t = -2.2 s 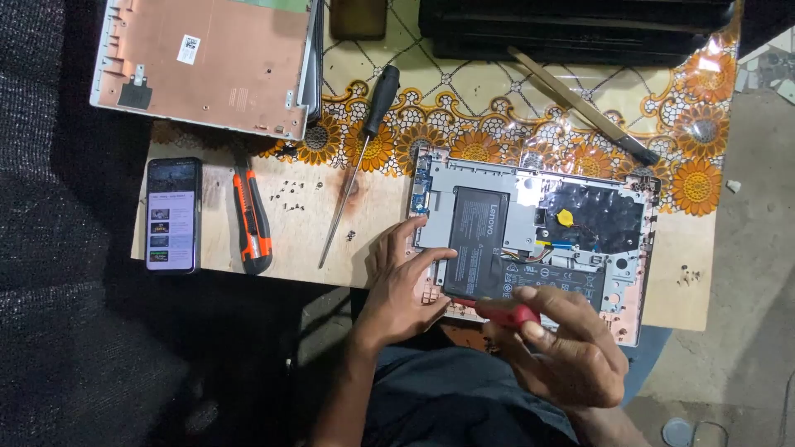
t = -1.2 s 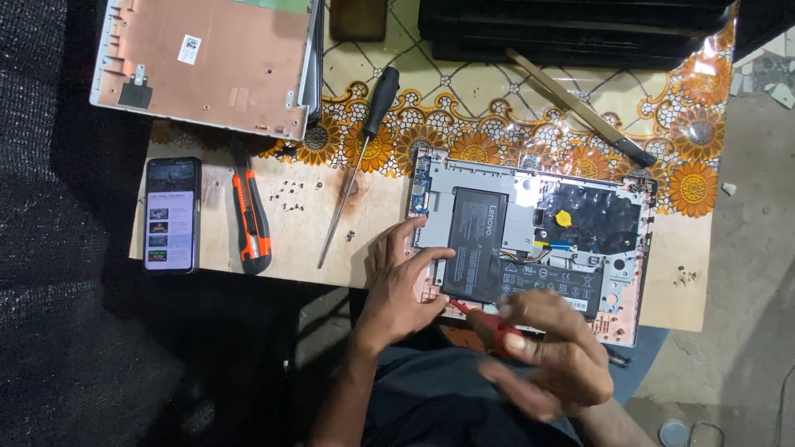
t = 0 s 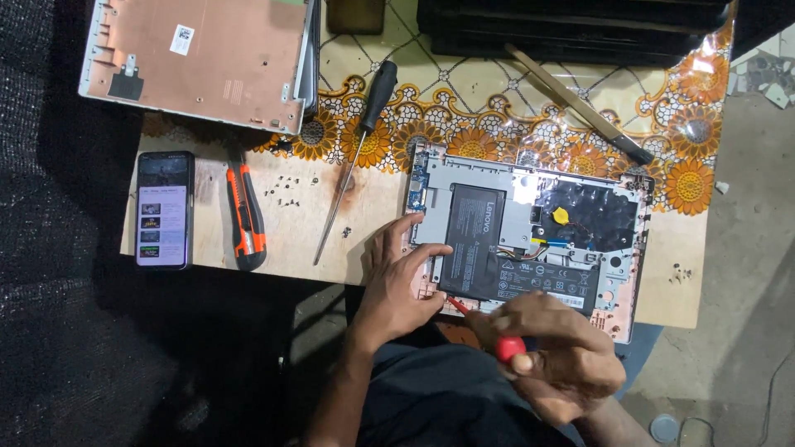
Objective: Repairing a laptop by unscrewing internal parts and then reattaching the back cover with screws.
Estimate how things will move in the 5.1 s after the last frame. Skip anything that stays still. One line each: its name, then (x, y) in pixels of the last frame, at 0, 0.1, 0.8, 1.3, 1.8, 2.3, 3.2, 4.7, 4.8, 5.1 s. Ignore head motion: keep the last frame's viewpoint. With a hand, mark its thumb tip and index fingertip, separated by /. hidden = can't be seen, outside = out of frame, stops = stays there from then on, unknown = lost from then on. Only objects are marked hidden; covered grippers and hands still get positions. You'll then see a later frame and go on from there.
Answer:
red screwdriver with tan grip: (482, 327) (490, 327) (473, 323) (475, 323) (485, 324) (476, 330) (481, 325) (490, 340) stops
right hand: (515, 364)/(518, 360) (491, 359)/(542, 367) (466, 364)/(495, 340) (495, 359)/(499, 354) (473, 353)/(528, 351) (473, 362)/(502, 367) (512, 354)/(491, 342) (488, 368)/(525, 370) (485, 371)/(518, 372) (479, 373)/(515, 371)

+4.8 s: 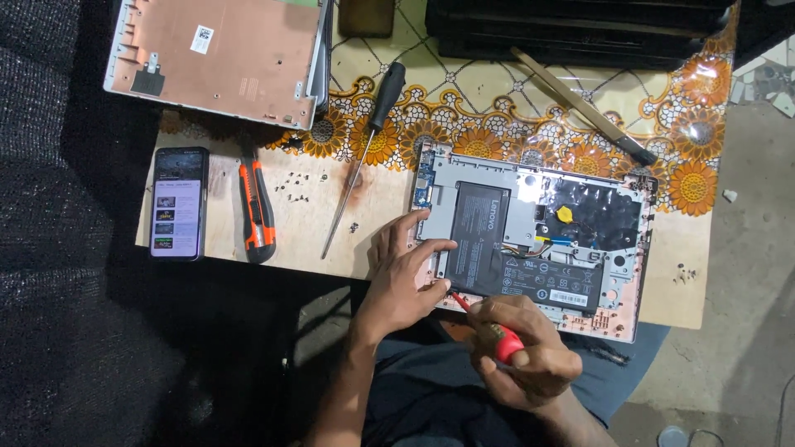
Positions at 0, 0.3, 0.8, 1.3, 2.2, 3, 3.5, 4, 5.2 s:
red screwdriver with tan grip: (489, 329) (489, 329) (487, 327) (488, 327) (498, 333) (584, 336) (562, 330) (558, 329) (558, 207)
left hand: (445, 283)/(453, 253) (444, 283)/(454, 252) (443, 283)/(454, 254) (444, 283)/(451, 252) (272, 65)/(276, 55) (449, 253)/(456, 247) (451, 261)/(459, 259) (449, 264)/(456, 263) (401, 264)/(403, 258)
right hand: (487, 358)/(519, 356) (482, 360)/(517, 355) (487, 354)/(521, 353) (487, 359)/(520, 351) (489, 361)/(538, 365) (593, 366)/(705, 377) (638, 376)/(599, 330) (559, 369)/(646, 353) (560, 220)/(634, 222)

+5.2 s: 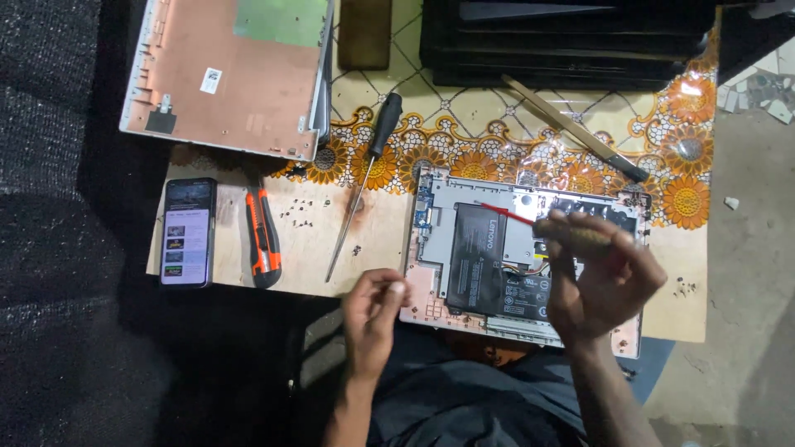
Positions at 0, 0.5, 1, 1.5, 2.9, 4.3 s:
red screwdriver with tan grip: (547, 228) (512, 218) (505, 208) (492, 203) (497, 204) (482, 206)
left hand: (400, 285)/(403, 279) (200, 338)/(183, 344) (152, 329)/(137, 323) (165, 302)/(140, 297) (174, 287)/(151, 274) (194, 284)/(154, 269)
right hand: (551, 241)/(618, 243) (513, 228)/(561, 212) (502, 209)/(534, 191) (491, 207)/(518, 179) (499, 211)/(531, 181) (473, 214)/(489, 192)

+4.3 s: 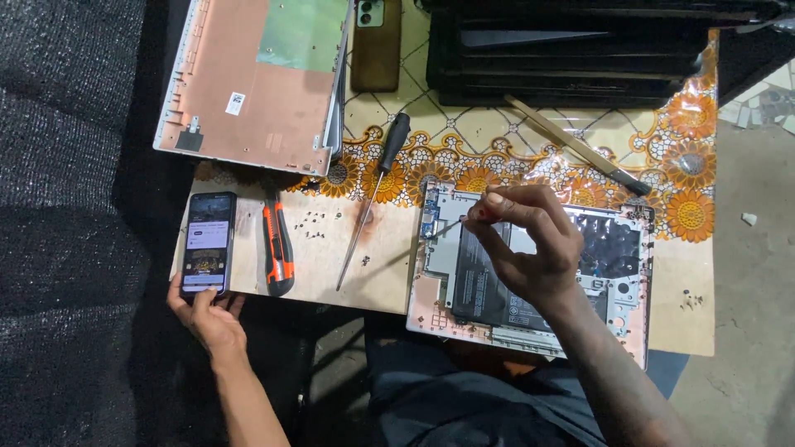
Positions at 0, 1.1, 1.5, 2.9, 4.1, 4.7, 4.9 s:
left hand: (211, 290)/(175, 276) (189, 272)/(176, 272) (176, 258)/(176, 270) (178, 266)/(176, 273) (182, 266)/(182, 271) (182, 258)/(185, 266) (184, 256)/(186, 267)
right hand: (473, 222)/(486, 200) (491, 228)/(490, 202) (490, 231)/(489, 205) (488, 224)/(494, 223) (479, 212)/(503, 227) (479, 214)/(504, 228) (484, 213)/(507, 222)

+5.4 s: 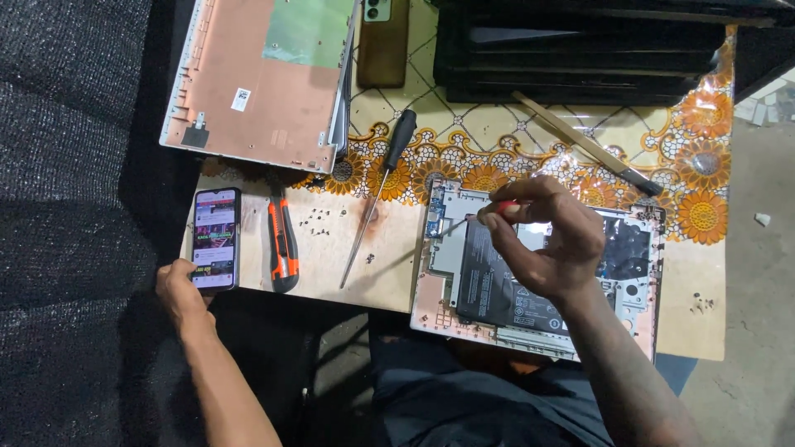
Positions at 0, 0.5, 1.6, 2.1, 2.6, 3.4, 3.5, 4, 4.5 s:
left hand: (193, 259)/(189, 264) (186, 254)/(188, 260) (420, 255)/(428, 251) (445, 255)/(450, 250) (451, 258)/(454, 256) (442, 256)/(445, 245) stops
right hand: (493, 218)/(505, 223) (489, 221)/(505, 224) (496, 212)/(513, 210) (503, 210)/(524, 208) (499, 211)/(509, 196) (477, 201)/(495, 202) (474, 204)/(494, 197) (491, 210)/(502, 212) (493, 213)/(513, 215)

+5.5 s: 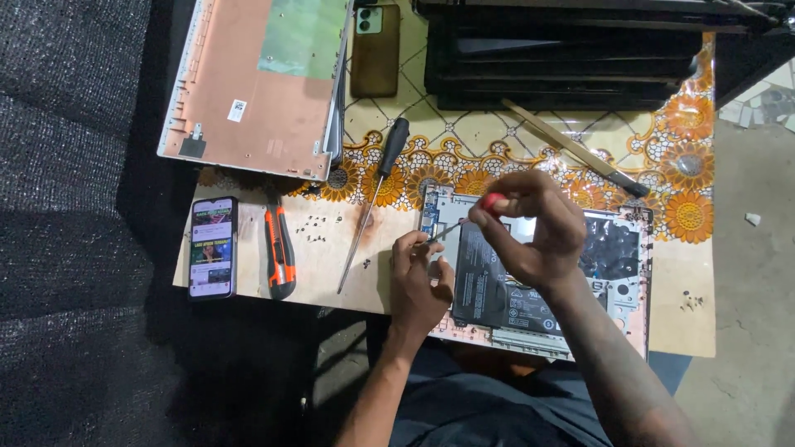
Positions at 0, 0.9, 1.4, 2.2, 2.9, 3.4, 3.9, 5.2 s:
red screwdriver with tan grip: (488, 206) (497, 196) (485, 205) (481, 200) (489, 200) (445, 222) (533, 220) (521, 273)
left hand: (440, 261)/(441, 251) (187, 305)/(185, 279) (175, 280)/(187, 250) (395, 286)/(405, 279) (441, 289)/(450, 286) (439, 291)/(445, 289) (220, 295)/(210, 285) (171, 270)/(186, 237)
right hand: (479, 216)/(492, 216) (496, 203)/(522, 198) (481, 216)/(503, 217) (475, 204)/(490, 201) (478, 197)/(498, 199) (430, 234)/(442, 232) (525, 222)/(597, 197) (527, 292)/(546, 279)

